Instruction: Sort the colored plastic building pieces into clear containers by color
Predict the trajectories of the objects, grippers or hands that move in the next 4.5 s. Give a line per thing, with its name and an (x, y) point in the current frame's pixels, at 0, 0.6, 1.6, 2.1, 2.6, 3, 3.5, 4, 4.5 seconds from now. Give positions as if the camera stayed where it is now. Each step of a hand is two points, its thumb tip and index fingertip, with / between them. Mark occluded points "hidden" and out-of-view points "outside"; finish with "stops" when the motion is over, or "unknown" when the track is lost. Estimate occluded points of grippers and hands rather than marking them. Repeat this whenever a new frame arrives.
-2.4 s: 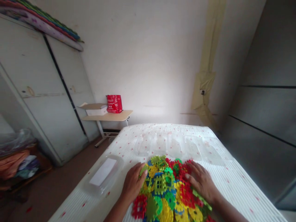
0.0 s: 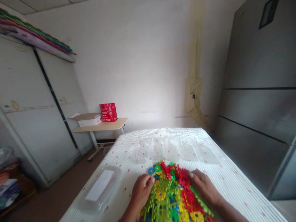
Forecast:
pile of colorful plastic building pieces: (170, 195) (175, 206) (172, 205) stops
left hand: (153, 178)/(155, 181) (155, 176)/(159, 176) (157, 178)/(161, 175) (154, 177)/(156, 175) (160, 190)/(160, 171) (157, 182)/(159, 174) (149, 175)/(152, 176) (146, 173)/(149, 176) (150, 179)/(152, 178)
right hand: (191, 173)/(194, 185) (194, 176)/(191, 175) (176, 198)/(168, 175) (206, 185)/(202, 184) (208, 184)/(201, 179) (202, 184)/(196, 181) (204, 183)/(199, 181) (185, 188)/(181, 176) (186, 187)/(183, 176)

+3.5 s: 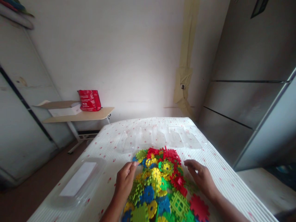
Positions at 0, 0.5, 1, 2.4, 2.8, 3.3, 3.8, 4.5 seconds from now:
small light green toothed piece: (141, 155) (141, 155) (141, 155) (140, 158) (139, 160) (141, 161) (158, 168) (160, 177)
left hand: (136, 163)/(139, 164) (132, 162)/(136, 164) (137, 167)/(139, 166) (136, 172)/(141, 164) (134, 169)/(139, 158) (136, 165)/(137, 154) (153, 176)/(152, 161) (157, 187)/(154, 173)
right hand: (189, 167)/(184, 165) (171, 172)/(167, 162) (172, 171)/(170, 161) (174, 172)/(172, 164) (174, 173)/(172, 165) (171, 174)/(169, 164) (163, 182)/(164, 166) (165, 187)/(163, 171)

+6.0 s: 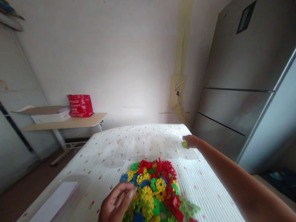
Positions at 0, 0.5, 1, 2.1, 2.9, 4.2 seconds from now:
red square window piece: hidden hidden hidden hidden (162, 167) (146, 181)
left hand: (134, 192)/(133, 191) (132, 191)/(132, 192) (112, 181)/(113, 182) (111, 183)/(113, 184) (117, 184)/(118, 186) (141, 196)/(146, 194)
right hand: (184, 145)/(184, 142) (184, 148)/(183, 143) (189, 144)/(184, 141) (168, 164)/(165, 167) (162, 168)/(160, 173) (155, 178)/(154, 177)

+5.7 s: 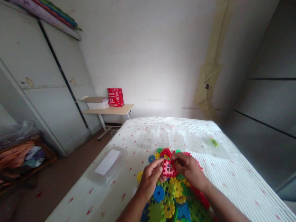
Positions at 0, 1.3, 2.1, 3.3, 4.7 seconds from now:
red square window piece: (169, 168) (149, 135) (149, 137) (147, 135) (147, 135)
left hand: (163, 167)/(165, 159) (146, 135)/(146, 132) (149, 140)/(148, 137) (142, 167)/(148, 165) (138, 169)/(143, 167)
right hand: (174, 164)/(172, 163) (221, 181)/(217, 177) (213, 182)/(211, 181) (212, 181)/(210, 182) (159, 181)/(159, 169)

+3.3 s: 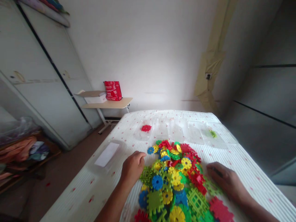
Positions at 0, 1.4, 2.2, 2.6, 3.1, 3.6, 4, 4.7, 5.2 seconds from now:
light green square window piece: hidden hidden hidden (168, 166) (202, 142) (214, 130) (211, 130) (212, 133) (212, 133)
left hand: (141, 159)/(147, 157) (137, 161)/(143, 158) (137, 160)/(143, 158) (137, 160)/(142, 158) (138, 159)/(142, 158) (139, 159)/(141, 158) (139, 159)/(142, 159) (137, 159)/(141, 157) (136, 157)/(139, 155)
right hand: (209, 171)/(207, 171) (158, 171)/(157, 160) (166, 192)/(163, 179) (166, 189)/(163, 175) (202, 146)/(199, 130) (217, 134)/(212, 128) (215, 135)/(208, 129) (207, 128)/(204, 125) (145, 183)/(144, 168)

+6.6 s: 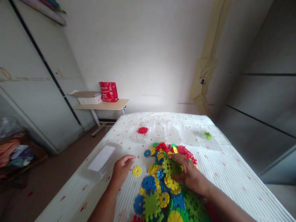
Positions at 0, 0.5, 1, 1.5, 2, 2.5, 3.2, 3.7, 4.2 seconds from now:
light green square lattice piece: (172, 166) (177, 165) (176, 167) (196, 142) (211, 136) (208, 136) stops
right hand: (174, 177)/(168, 158) (181, 175)/(176, 159) (179, 177)/(173, 161) (200, 148)/(196, 134) (216, 143)/(210, 136) (213, 145)/(211, 142) (205, 139)/(206, 137) (204, 165)/(199, 165) outside

